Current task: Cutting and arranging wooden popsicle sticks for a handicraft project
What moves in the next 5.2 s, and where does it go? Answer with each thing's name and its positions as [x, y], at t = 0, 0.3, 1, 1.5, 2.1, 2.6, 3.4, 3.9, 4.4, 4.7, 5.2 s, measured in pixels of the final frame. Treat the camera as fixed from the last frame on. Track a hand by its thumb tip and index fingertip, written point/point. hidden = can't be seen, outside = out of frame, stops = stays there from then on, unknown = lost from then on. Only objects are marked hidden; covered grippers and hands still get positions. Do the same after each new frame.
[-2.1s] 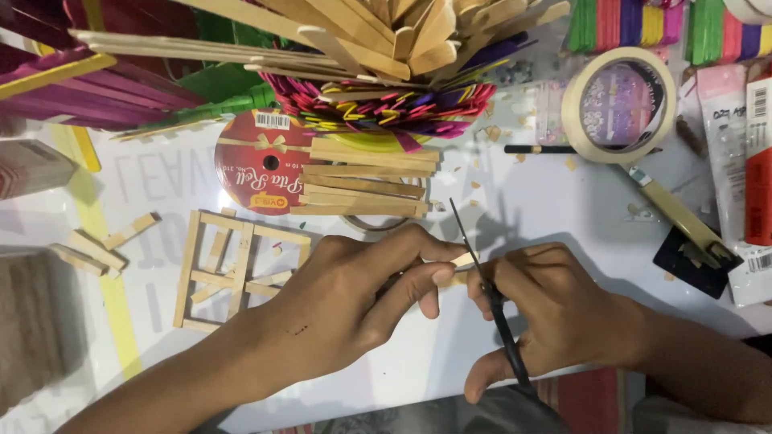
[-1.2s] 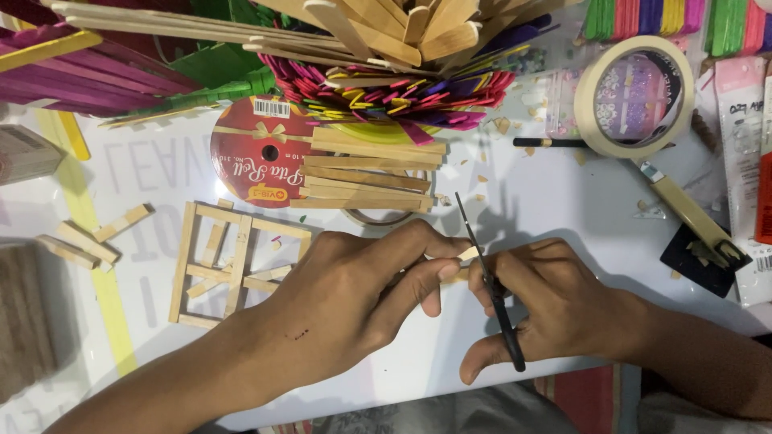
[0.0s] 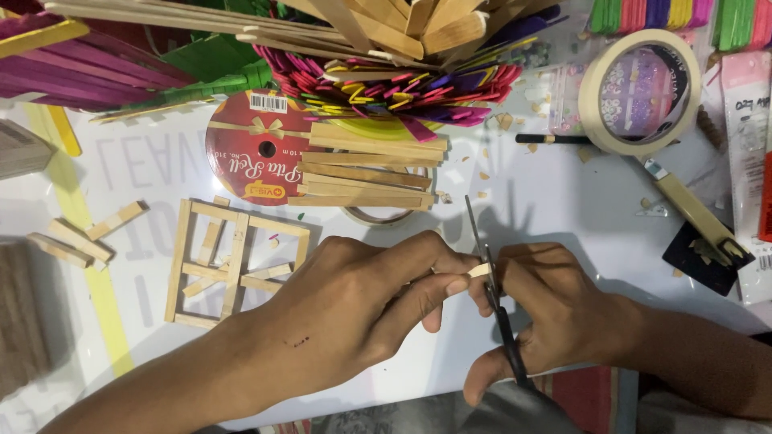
black-handled scissors: [496, 293] [496, 297] [499, 302] [501, 305] [490, 300] [503, 286] [609, 236] [608, 240] [599, 233] [608, 237] [600, 217]
plain wooden popsicle stick: [464, 275] [466, 277] [475, 291] [476, 294] [472, 288] [456, 275] hidden hidden hidden hidden hidden
left hand: [452, 282]/[470, 281] [455, 283]/[468, 291] [458, 299]/[468, 294] [462, 304]/[474, 297] [457, 295]/[482, 288] [449, 284]/[471, 272] [437, 251]/[413, 247] [358, 175]/[367, 183] [344, 170]/[362, 190] [432, 280]/[423, 275] [419, 227]/[401, 228]
right hand: [467, 408]/[488, 301] [466, 407]/[492, 304] [472, 416]/[485, 305] [469, 416]/[478, 301] [469, 414]/[469, 295] [467, 390]/[492, 301] [529, 325]/[552, 226] [527, 330]/[547, 228] [519, 328]/[544, 227] [509, 311]/[549, 237] [504, 244]/[545, 218]

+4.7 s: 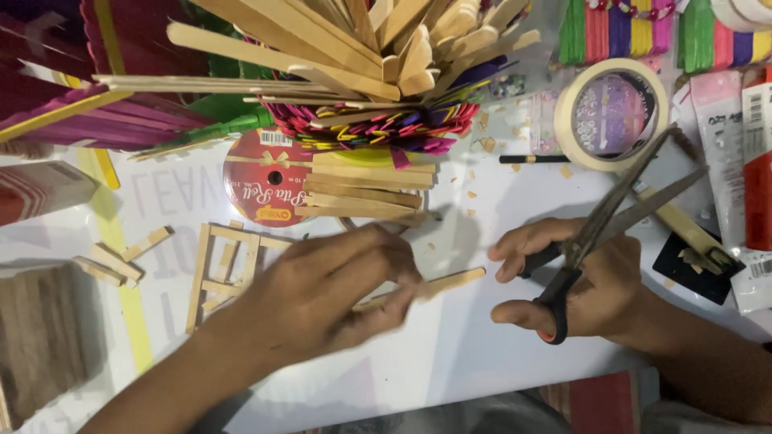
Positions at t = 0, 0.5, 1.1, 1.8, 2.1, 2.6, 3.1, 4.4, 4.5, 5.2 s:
black-handled scissors: [579, 247] [575, 229] [580, 227] [586, 208] [596, 216] [519, 270] [493, 294] [483, 289] stops
plain wooden popsicle stick: hidden hidden hidden [465, 255] [457, 261] [418, 278] [425, 281] [413, 276] [413, 276] [423, 284]
left hand: [412, 289]/[404, 284] [405, 242]/[389, 244] [406, 179]/[419, 191] [403, 283]/[421, 263] [412, 275]/[419, 270] [436, 279]/[456, 264] [439, 287]/[468, 255] [436, 276]/[460, 254] [435, 276]/[460, 252] [445, 288]/[474, 273]
right hand: [494, 319]/[527, 249] [490, 257]/[525, 232] [493, 258]/[535, 225] [505, 241]/[537, 219] [508, 248]/[544, 228] [468, 336]/[484, 287] [460, 385]/[490, 312] [452, 383]/[481, 309] [453, 383]/[478, 304] [471, 414]/[482, 313]

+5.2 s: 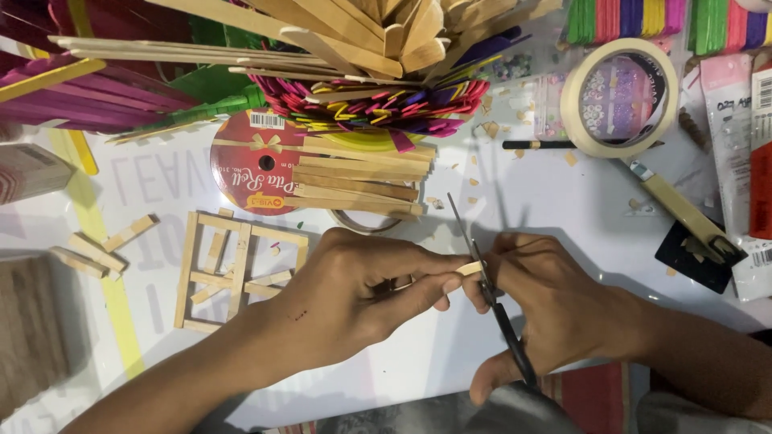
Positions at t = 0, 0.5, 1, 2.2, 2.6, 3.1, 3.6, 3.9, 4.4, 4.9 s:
black-handled scissors: [489, 287] [487, 287] [487, 298] [585, 238] [576, 228] [556, 213] [554, 229] [537, 237] [496, 270] [491, 266]
plain wooden popsicle stick: hidden hidden hidden hidden hidden [440, 253] [431, 270] [427, 259] [424, 261] [421, 256]
left hand: [451, 282]/[483, 266] [448, 283]/[478, 274] [456, 297]/[470, 306] [395, 195]/[397, 187] [410, 265]/[416, 276] [419, 269]/[420, 253] [417, 280]/[423, 274] [431, 268]/[451, 250] [429, 267]/[467, 227] [431, 261]/[467, 224]
right hand: [477, 410]/[487, 306] [475, 407]/[489, 309] [472, 421]/[477, 308] [513, 337]/[537, 238] [504, 322]/[523, 231] [479, 259]/[509, 215] [479, 262]/[501, 237] [478, 284]/[490, 235] [462, 353]/[472, 271] [460, 345]/[470, 272]

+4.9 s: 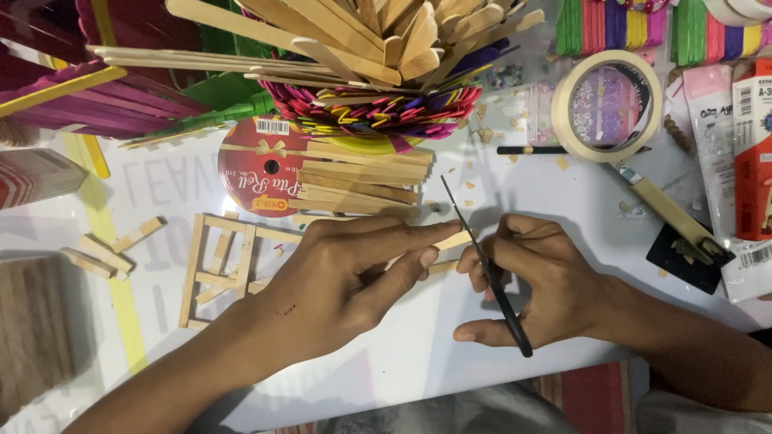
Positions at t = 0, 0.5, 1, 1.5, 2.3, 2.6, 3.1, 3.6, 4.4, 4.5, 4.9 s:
black-handled scissors: [486, 264] [487, 266] [486, 263] [484, 263] [490, 279] [491, 284] [494, 292] [494, 291] [521, 240] [540, 233] [534, 246]
plain wooden popsicle stick: [419, 252] [420, 255] [419, 252] [417, 252] [430, 268] [434, 272] [439, 283] [438, 282] [428, 247] [439, 253] [453, 276]
left hand: [427, 256]/[462, 221] [424, 258]/[463, 226] [424, 255]/[458, 222] [421, 255]/[457, 223] [428, 270]/[466, 246] [429, 275]/[468, 248] [433, 288]/[477, 261] [435, 285]/[476, 260] [417, 250]/[389, 230] [422, 260]/[392, 249] [434, 288]/[455, 269]
right hand: [457, 341]/[466, 271] [465, 358]/[461, 272] [466, 360]/[462, 272] [460, 359]/[482, 285] [470, 384]/[486, 299] [467, 390]/[486, 305] [480, 404]/[478, 296] [471, 397]/[466, 295] [464, 302]/[474, 212] [475, 269]/[484, 222] [469, 277]/[489, 235]

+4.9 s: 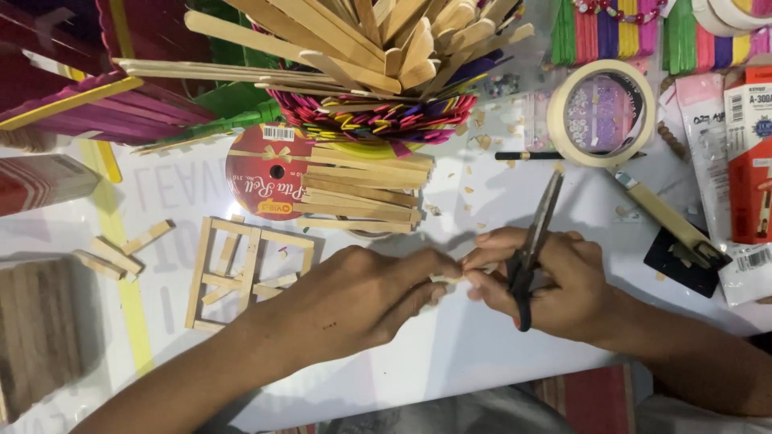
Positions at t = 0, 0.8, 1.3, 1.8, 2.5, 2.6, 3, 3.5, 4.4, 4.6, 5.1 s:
black-handled scissors: [531, 251] [470, 281] [470, 280] [454, 279] [500, 266] [499, 252] [470, 283] [490, 265] [487, 272] [480, 274] [485, 284]
plain wooden popsicle stick: [451, 280] [446, 289] [443, 295] [419, 269] [360, 226] [337, 204] [357, 214] [357, 208] [402, 258] [405, 258] [423, 276]
left hand: [433, 292]/[453, 273] [462, 308]/[457, 248] [458, 302]/[447, 271] [433, 293]/[442, 263] [409, 273]/[410, 219] [390, 241]/[389, 199] [401, 238]/[411, 201] [400, 235]/[407, 190] [395, 277]/[443, 235] [383, 280]/[439, 248] [417, 280]/[450, 264]
right hand: [468, 281]/[486, 240] [455, 306]/[439, 251] [478, 277]/[460, 234] [469, 329]/[482, 278] [526, 298]/[530, 284] [542, 291]/[519, 277] [513, 330]/[478, 297] [489, 291]/[467, 302] [469, 353]/[485, 278] [465, 353]/[481, 283] [483, 390]/[479, 298]

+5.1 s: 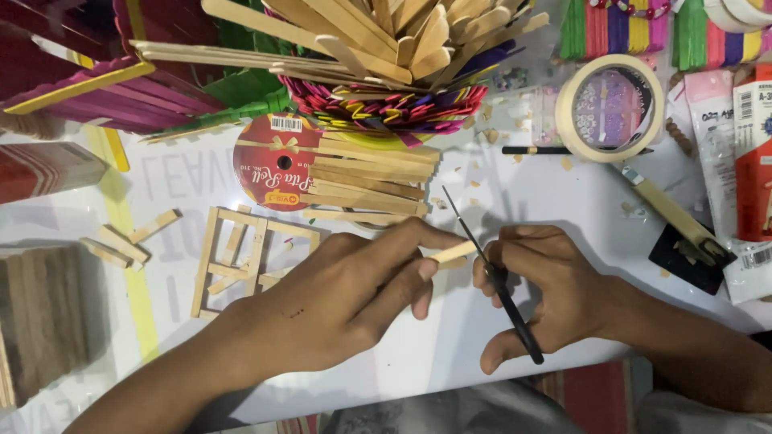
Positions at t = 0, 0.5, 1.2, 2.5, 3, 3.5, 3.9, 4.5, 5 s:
left hand: [426, 266]/[459, 251] [426, 266]/[462, 250] [430, 267]/[472, 263] [430, 260]/[469, 253] [427, 258]/[460, 255] [432, 260]/[466, 259] [439, 268]/[472, 262] [440, 274]/[472, 266] [441, 276]/[470, 272]
right hand: [489, 377]/[486, 287] [494, 391]/[496, 302] [488, 379]/[495, 302] [484, 376]/[484, 292] [475, 369]/[485, 285] [487, 372]/[482, 288] [487, 387]/[458, 273] [482, 382]/[492, 297] [484, 388]/[446, 255]

